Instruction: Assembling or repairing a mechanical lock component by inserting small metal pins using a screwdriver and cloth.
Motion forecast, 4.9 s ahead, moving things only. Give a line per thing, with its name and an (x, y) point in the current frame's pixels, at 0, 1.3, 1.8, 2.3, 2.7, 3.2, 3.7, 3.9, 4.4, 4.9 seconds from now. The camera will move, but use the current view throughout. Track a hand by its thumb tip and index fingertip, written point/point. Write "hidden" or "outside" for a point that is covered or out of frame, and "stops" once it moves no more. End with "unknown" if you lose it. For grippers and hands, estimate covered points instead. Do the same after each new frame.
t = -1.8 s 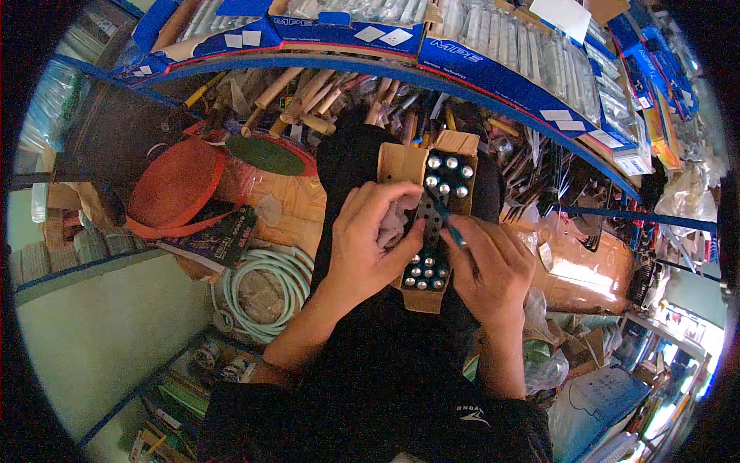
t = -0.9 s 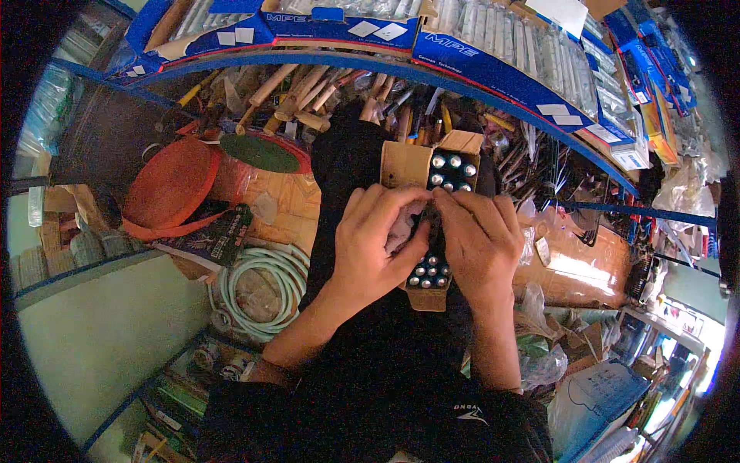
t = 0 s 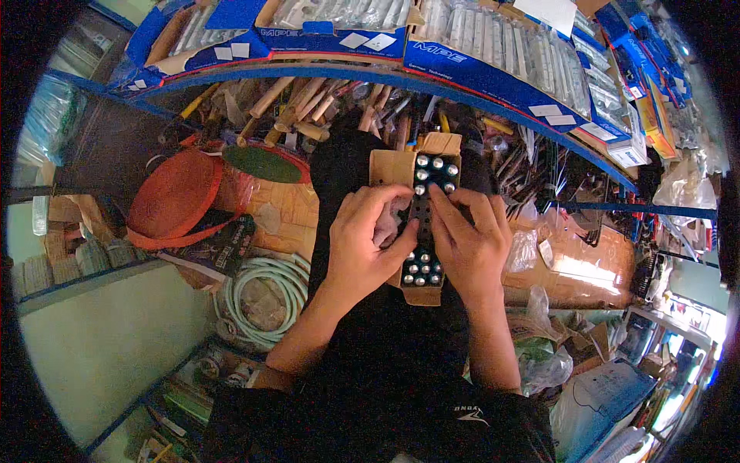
pinkish-grey cloth: (388, 222) (391, 223) (362, 242) (382, 251) (376, 259) (411, 317) (399, 279) (419, 252) (476, 200) (414, 203)
blue tester screwdriver: (424, 257) (424, 257) (424, 257) (423, 254) (448, 259) (441, 334) (391, 287) (423, 259) (382, 196) (400, 228)
left hand: (410, 226)/(406, 194) (415, 223)/(409, 194) (390, 244)/(377, 214) (404, 252)/(400, 229) (399, 259)/(393, 226) (447, 310)/(443, 277) (371, 288)/(387, 243) (393, 262)/(413, 222) (382, 191)/(377, 161) (401, 224)/(397, 197)
right hand: (439, 211)/(434, 188) (446, 195)/(451, 176) (434, 260)/(438, 236) (420, 254)/(427, 236) (450, 260)/(467, 244) (422, 328)/(434, 274) (395, 314)/(409, 210) (393, 273)/(406, 242) (482, 248)/(499, 217) (426, 237)/(447, 200)

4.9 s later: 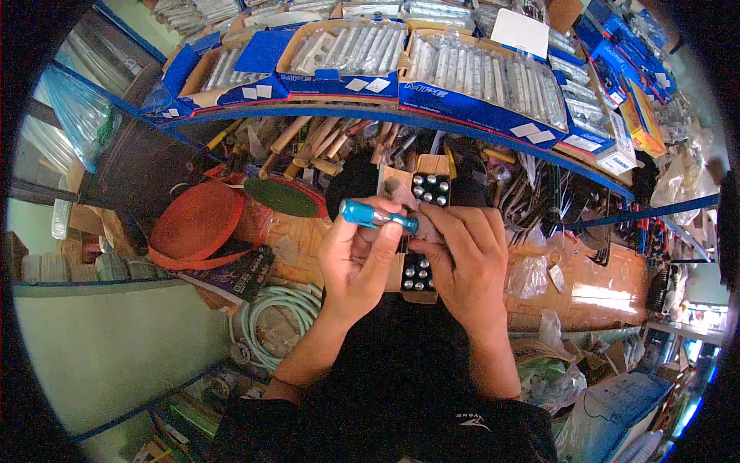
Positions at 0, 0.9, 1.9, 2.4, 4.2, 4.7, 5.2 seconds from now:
pinkish-grey cloth: (405, 213) (425, 236) (411, 228) (422, 223) (393, 225) stops
blue tester screwdriver: (382, 218) (382, 229) (421, 222) (439, 205) (533, 225) (515, 214) (466, 231)
left hand: (392, 227)/(389, 207) (380, 234)/(372, 211) (428, 232)/(423, 211) (405, 225)/(408, 173) (394, 219)/(392, 196) (395, 224)/(396, 202) (395, 221)/(396, 201)
right hand: (417, 242)/(431, 208) (417, 255)/(426, 231) (435, 255)/(435, 245) (441, 248)/(429, 251) (515, 241)/(498, 224) (527, 222)/(511, 196) (476, 248)/(489, 216)

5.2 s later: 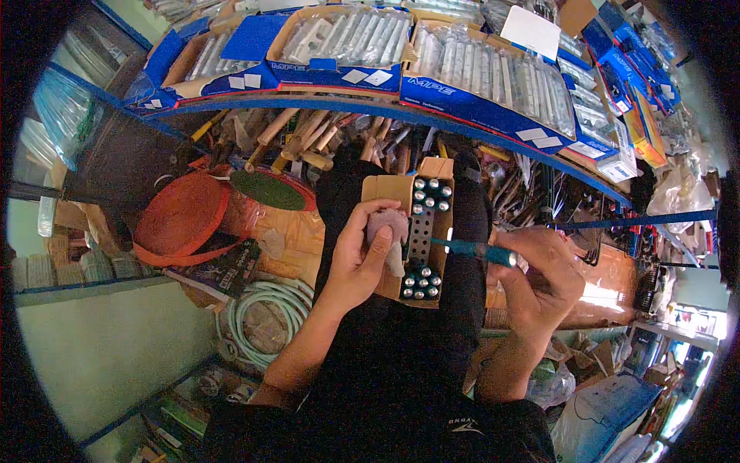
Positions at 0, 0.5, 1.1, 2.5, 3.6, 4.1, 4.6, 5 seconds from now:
pinkish-grey cloth: (388, 233) (387, 231) (388, 233) (394, 230) (380, 233) (419, 303) (417, 279) (480, 262)
blue tester screwdriver: (476, 250) (446, 217) (447, 216) (432, 204) stops
blue tester screwdriver: hidden hidden hidden (427, 263) (471, 242) (446, 260) (383, 243) (347, 195)
left hand: (393, 228)/(395, 206) (391, 225)/(394, 205) (392, 228)/(395, 207) (399, 228)/(402, 206) (380, 242)/(375, 188) (446, 307)/(452, 288) (387, 264)/(415, 250) (357, 209)/(367, 184)
right hand: (483, 264)/(499, 232) (458, 231)/(459, 208) (455, 229)/(458, 206) (434, 230)/(436, 216) (489, 252)/(501, 250) (450, 236)/(458, 226) (400, 289)/(413, 259) (474, 283)/(472, 267)

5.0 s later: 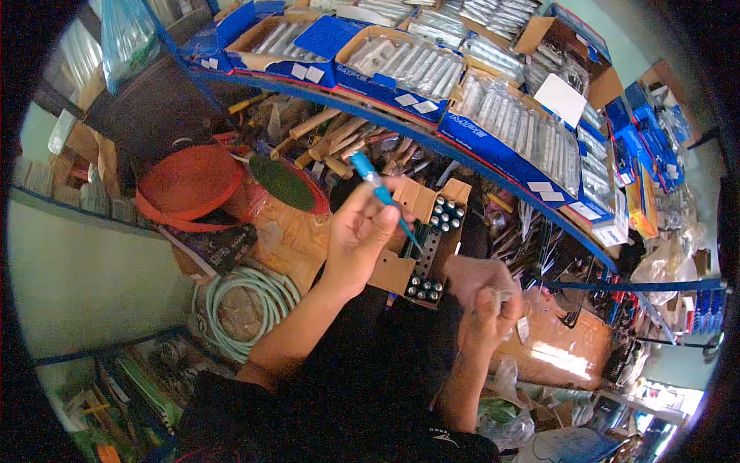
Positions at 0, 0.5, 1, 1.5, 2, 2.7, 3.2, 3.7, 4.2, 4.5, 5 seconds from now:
pinkish-grey cloth: (476, 281) (423, 269) (446, 277) (453, 262) (454, 260) (450, 257) (432, 267) (428, 268) (406, 252) (431, 266) (426, 259)
blue tester screwdriver: (383, 194) (406, 224) (414, 252) (410, 237) (408, 240) (405, 234) (372, 223) (438, 284) (436, 255) (449, 257) (441, 278)
left hand: (390, 208)/(400, 191) (419, 244)/(421, 225) (415, 258)/(418, 238) (417, 258)/(404, 237) (405, 239)/(395, 230) (396, 226)/(390, 227) (359, 199)/(352, 222) (421, 260)/(432, 266) (427, 246)/(430, 218) (418, 254)/(448, 215) (414, 278)/(450, 222)
right hand: (469, 297)/(468, 285) (425, 274)/(439, 254) (455, 284)/(452, 250) (464, 273)/(460, 249) (453, 264)/(457, 260) (450, 263)/(453, 255) (442, 270)/(443, 266) (429, 278)/(436, 248) (450, 282)/(452, 269) (447, 284)/(434, 283) (440, 301)/(416, 314)

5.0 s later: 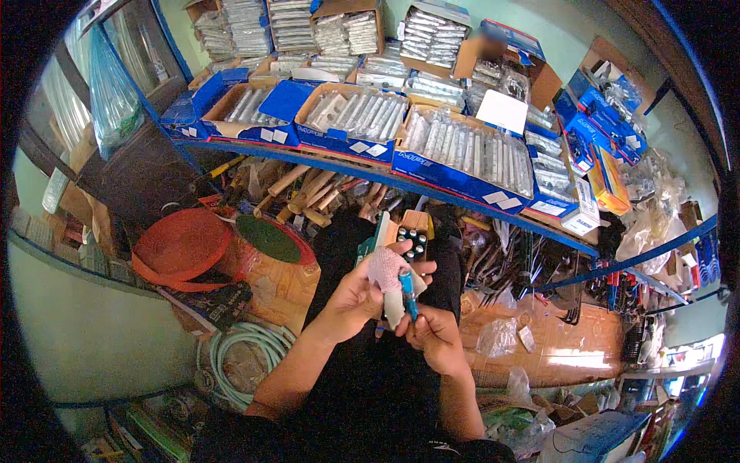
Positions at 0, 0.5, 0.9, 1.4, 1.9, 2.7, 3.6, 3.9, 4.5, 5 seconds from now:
pinkish-grey cloth: (387, 278) (376, 286) (384, 289) (375, 284) (369, 281) (374, 290) (383, 295) (397, 287) (391, 285) (382, 287)
blue tester screwdriver: (408, 294) (404, 301) (407, 303) (403, 299) (395, 289) (399, 294) (400, 303) (401, 300) (392, 295) (391, 297)
left hand: (376, 294)/(407, 245) (388, 305)/(401, 282) (388, 308)/(409, 283) (383, 305)/(395, 281) (383, 299)/(393, 274) (391, 302)/(394, 274) (382, 312)/(405, 258) (377, 301)/(388, 254) (383, 303)/(391, 258) (382, 299)/(389, 268)
right hand: (413, 316)/(396, 332) (421, 312)/(415, 316) (418, 314)/(409, 321) (414, 308)/(413, 318) (415, 301)/(409, 313) (414, 303)/(413, 318) (411, 303)/(401, 326) (415, 300)/(399, 313) (406, 303)/(397, 302) (398, 319)/(389, 325)

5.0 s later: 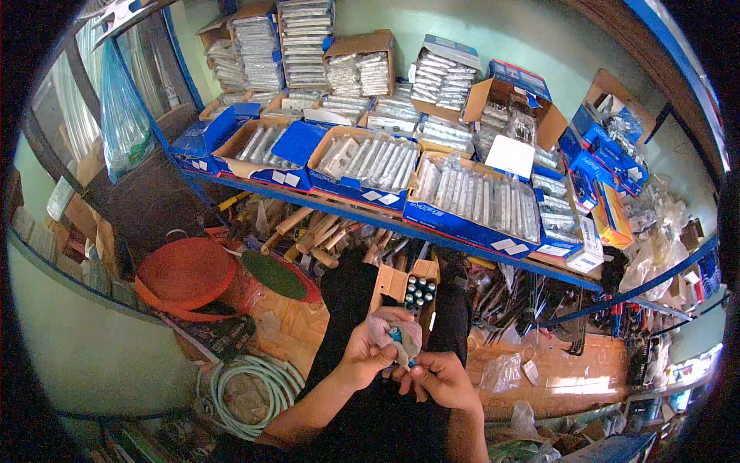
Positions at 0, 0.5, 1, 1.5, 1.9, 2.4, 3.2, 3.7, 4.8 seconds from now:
pinkish-grey cloth: (394, 338) (370, 295) (368, 312) (363, 315) stops
blue tester screwdriver: (402, 346) (435, 369) (524, 331) (476, 311) (448, 303) (437, 299) (427, 305) (426, 308) (424, 310)
left hand: (394, 351)/(400, 319) (385, 311)/(371, 281) (388, 323)/(367, 291) (379, 320)/(366, 296) stops
right hand: (408, 366)/(399, 371) (449, 386)/(438, 367) (512, 341)/(507, 324) (465, 313)/(470, 303) (440, 310)/(443, 300) (432, 305)/(437, 293) (427, 310)/(436, 298) (433, 314)/(433, 303) (436, 319)/(429, 306)

